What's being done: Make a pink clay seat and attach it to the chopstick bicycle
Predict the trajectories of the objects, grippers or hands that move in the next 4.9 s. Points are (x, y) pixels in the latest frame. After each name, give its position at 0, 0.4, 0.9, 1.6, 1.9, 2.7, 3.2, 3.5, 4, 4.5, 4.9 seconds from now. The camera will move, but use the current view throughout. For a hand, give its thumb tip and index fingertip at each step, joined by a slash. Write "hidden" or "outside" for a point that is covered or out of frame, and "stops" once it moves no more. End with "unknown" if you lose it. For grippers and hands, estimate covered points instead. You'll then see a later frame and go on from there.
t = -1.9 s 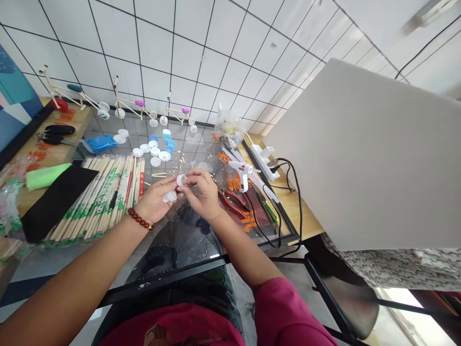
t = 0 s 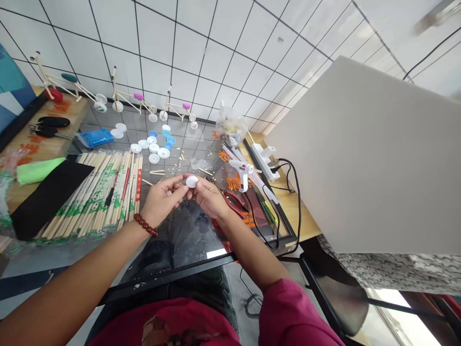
white bottle cap: (192, 181) (188, 185) (187, 190) (130, 163) (115, 161) (133, 167) hidden hidden hidden hidden hidden
white bottle cap: hidden hidden hidden (149, 189) (149, 189) (230, 143) (152, 162) (146, 162) stops
handful of white bottle caps: hidden hidden hidden (130, 176) (117, 173) (131, 177) (160, 194) (174, 204) stops
left hand: (189, 187)/(189, 176) (189, 190)/(190, 192) (187, 196)/(188, 198) (132, 153)/(137, 154) (118, 153)/(121, 150) (134, 151)/(144, 157) (185, 194)/(187, 204) stops
right hand: (197, 183)/(183, 178) (192, 191)/(182, 182) (188, 195)/(182, 186) (184, 196)/(184, 191) (160, 197)/(160, 187) (217, 143)/(223, 136) (152, 161)/(144, 157) (166, 156)/(170, 133) (171, 132)/(168, 124) (152, 135)/(140, 126) (154, 137)/(147, 129)

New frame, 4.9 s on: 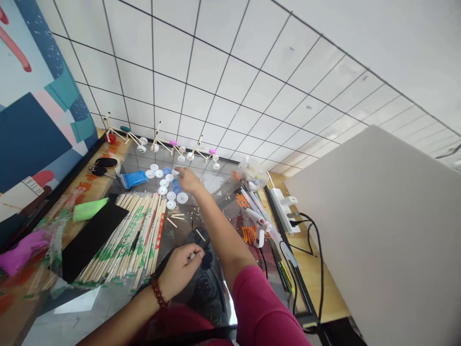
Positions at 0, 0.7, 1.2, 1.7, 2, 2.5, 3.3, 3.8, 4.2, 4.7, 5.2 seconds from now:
handful of white bottle caps: (192, 256) (194, 264) (176, 245) (185, 241) (186, 243) stops
short wooden stick: (200, 235) (200, 235) (200, 235) (200, 235) (213, 222) (188, 214) (181, 216) stops
left hand: (204, 253)/(204, 261) (200, 245)/(199, 247) (174, 224)/(175, 225) (188, 236)/(188, 226) (191, 240)/(193, 228) (187, 252)/(191, 231) (178, 251)/(185, 232) (179, 252)/(185, 235) stops
right hand: (182, 178)/(176, 169) (187, 207)/(178, 202) (193, 234)/(182, 232) (214, 240)/(207, 233) (205, 234)/(199, 225) (195, 211)/(193, 200) (206, 235)/(202, 221) (208, 226)/(204, 223) (207, 218)/(205, 218) (207, 218)/(206, 220) (205, 216)/(204, 216)

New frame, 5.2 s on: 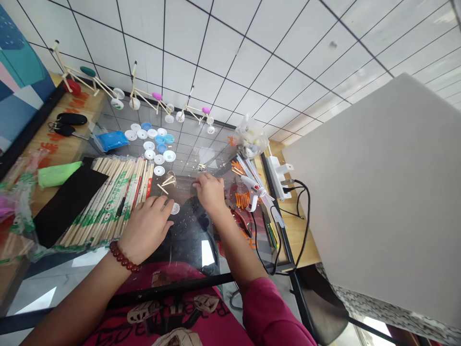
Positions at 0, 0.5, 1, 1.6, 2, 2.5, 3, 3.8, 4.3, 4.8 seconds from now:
right hand: (195, 182)/(195, 183) (192, 179)/(191, 180) (195, 168)/(194, 169) (200, 170)/(201, 172) (199, 166)/(199, 167) (205, 171)/(205, 172) (205, 162)/(206, 164) (205, 170)/(205, 172) (203, 192)/(202, 194) (212, 180)/(210, 183)

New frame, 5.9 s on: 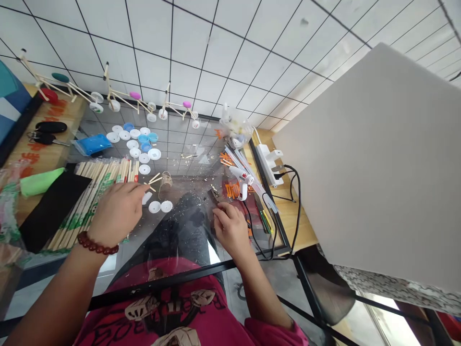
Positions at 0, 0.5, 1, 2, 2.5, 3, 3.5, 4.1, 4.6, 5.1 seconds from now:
white bottle cap: (146, 198) (144, 186) hidden hidden (142, 188) (168, 189) (183, 187) (180, 189) (179, 194) (178, 198)
white bottle cap: hidden hidden hidden hidden hidden (161, 191) (153, 183) (146, 187) stops
short wooden stick: (156, 180) (156, 180) (159, 179) (161, 188) (163, 192) (163, 192) (163, 192) hidden hidden hidden
left hand: (142, 196)/(149, 188) (145, 172)/(145, 171) (152, 187)/(154, 187) (160, 189)/(162, 192) (144, 193)/(145, 181) (168, 190)/(173, 183) (157, 185)/(161, 175) (179, 196)/(179, 185) (185, 197)/(182, 191) (183, 197)/(181, 203)
right hand: (219, 216)/(213, 211) (221, 216)/(219, 211) (220, 218)/(217, 214) (210, 218)/(206, 215) (202, 201)/(198, 200) (174, 192)/(174, 187) (185, 184)/(183, 185) (184, 187)/(178, 186) (184, 190)/(179, 193) (189, 192)/(186, 195)

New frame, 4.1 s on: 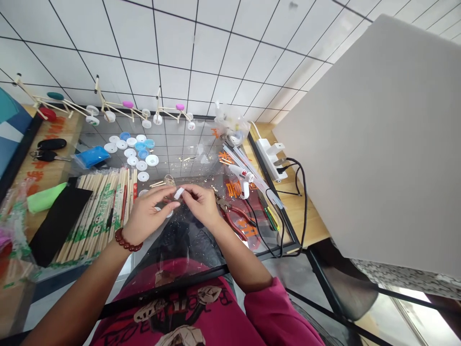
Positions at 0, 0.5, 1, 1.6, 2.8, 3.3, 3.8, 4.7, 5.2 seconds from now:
white bottle cap: (179, 193) (178, 198) (177, 203) (168, 200) (173, 197) (170, 198) (174, 199) (177, 206) (168, 194)
left hand: (178, 201)/(177, 190) (182, 201)/(181, 195) (181, 201)/(181, 208) (174, 202)/(179, 197) (174, 199)/(180, 194) (169, 195)/(179, 195) (179, 203)/(178, 191) (176, 200)/(178, 201) (166, 195)/(168, 192)
right hand: (182, 192)/(177, 191) (182, 194)/(178, 197) (187, 196)/(185, 200) (185, 196)/(179, 198) (177, 203)/(174, 203) (189, 199)/(190, 204) (179, 204)/(174, 204) (185, 213)/(186, 213) (177, 202)/(176, 196)

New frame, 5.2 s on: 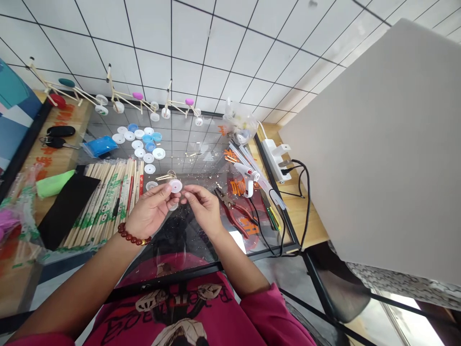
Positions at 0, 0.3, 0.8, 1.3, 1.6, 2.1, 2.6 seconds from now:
white bottle cap: (175, 186) (181, 190) (184, 191) (182, 194) (173, 188) (182, 195) (181, 193)
left hand: (174, 187)/(175, 185) (183, 197)/(181, 190) (185, 198)/(182, 195) (183, 197)/(178, 200) (168, 186)/(165, 191) (182, 196)/(179, 199) (183, 194)/(178, 197)
right hand: (184, 194)/(183, 189) (182, 196)/(181, 190) (190, 195)/(186, 191) (191, 196)/(190, 196) (205, 190)/(203, 197) (187, 197)/(183, 194) (184, 204)/(179, 202)

